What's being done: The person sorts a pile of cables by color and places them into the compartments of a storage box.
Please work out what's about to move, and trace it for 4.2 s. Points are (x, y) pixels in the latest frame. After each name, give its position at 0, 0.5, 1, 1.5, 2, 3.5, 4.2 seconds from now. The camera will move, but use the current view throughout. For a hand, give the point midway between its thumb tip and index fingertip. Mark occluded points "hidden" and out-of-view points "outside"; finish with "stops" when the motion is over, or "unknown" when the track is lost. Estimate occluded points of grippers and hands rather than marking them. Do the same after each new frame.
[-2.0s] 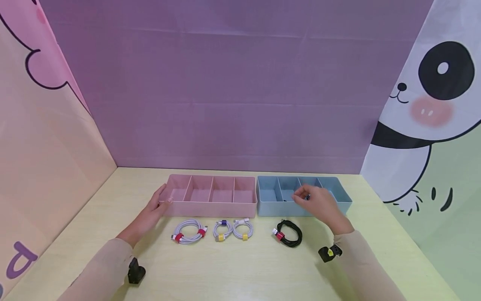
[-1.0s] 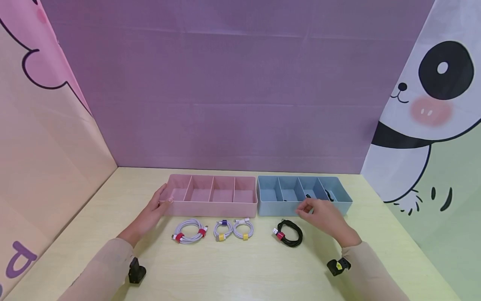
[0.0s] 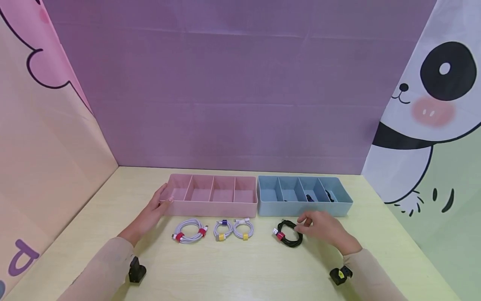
coiled black cable with red tie: (289, 233) (289, 233) (288, 234) (288, 234) (289, 234) (286, 226) (286, 222)
right hand: (289, 225) (287, 227) (286, 227) (287, 228) (288, 227) (285, 218) (285, 215)

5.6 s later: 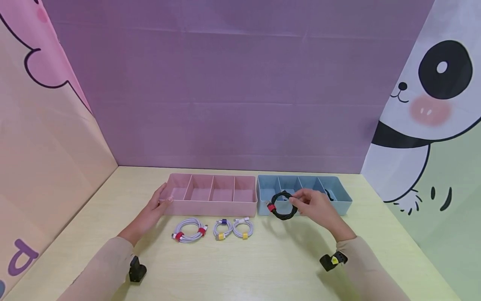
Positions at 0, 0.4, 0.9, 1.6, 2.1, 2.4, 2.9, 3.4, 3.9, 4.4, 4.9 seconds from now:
coiled black cable with red tie: (283, 206) (282, 201) (279, 193) (275, 188) (273, 188) (273, 188) (270, 196) stops
right hand: (283, 200) (282, 197) (280, 190) (276, 184) (274, 183) (273, 184) (272, 185) (271, 187) (268, 192) (263, 199) (256, 209)

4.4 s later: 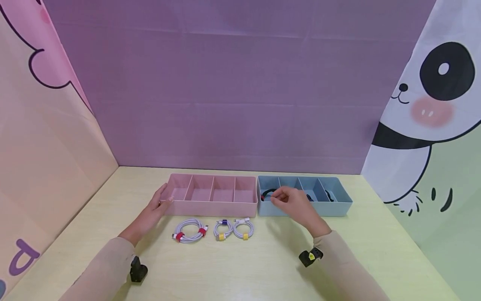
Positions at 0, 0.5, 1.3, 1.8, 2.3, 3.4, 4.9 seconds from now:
coiled white cable with yellow tie: (243, 229) (243, 229) (243, 229) (243, 229) (242, 230) (242, 230) (242, 212)
right hand: (264, 199) (256, 210) (248, 224) (242, 223) (243, 225) (241, 222) (241, 207)

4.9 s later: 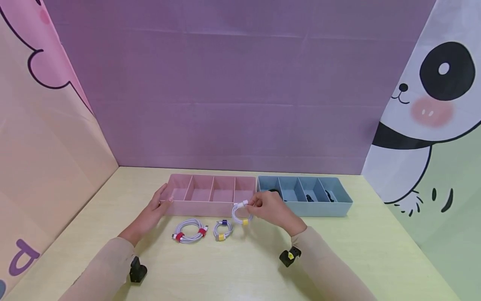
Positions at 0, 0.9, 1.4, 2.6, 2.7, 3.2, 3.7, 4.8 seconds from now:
coiled white cable with yellow tie: (242, 212) (244, 200) (244, 194) (245, 200) stops
right hand: (241, 207) (243, 195) (242, 190) (243, 186) (243, 186) (242, 188) (238, 194) (228, 209)

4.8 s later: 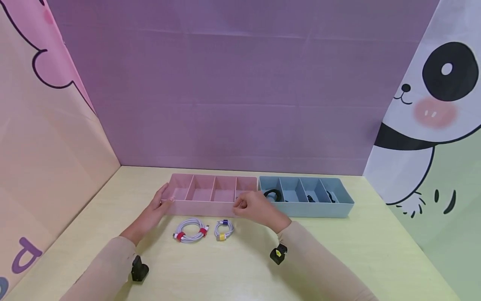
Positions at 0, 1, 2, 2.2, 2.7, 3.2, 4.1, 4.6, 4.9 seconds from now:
coiled white cable with blue and yellow ties: (224, 230) (224, 230) (223, 234) (223, 234) (223, 233) (222, 229) (220, 218) (221, 210) (221, 204)
right hand: (228, 208) (222, 222) (221, 227) (222, 227) (222, 226) (221, 221) (220, 211) (221, 203) (221, 198)

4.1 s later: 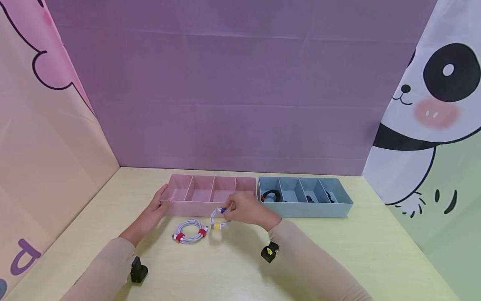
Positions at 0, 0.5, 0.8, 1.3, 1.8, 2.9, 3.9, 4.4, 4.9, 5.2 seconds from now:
coiled white cable with blue and yellow ties: (219, 219) (221, 210) (221, 205) (220, 197) (222, 190) (222, 198) stops
right hand: (219, 212) (220, 203) (220, 198) (219, 192) (221, 184) (220, 185) (215, 190) (212, 195) (203, 205) (199, 211)

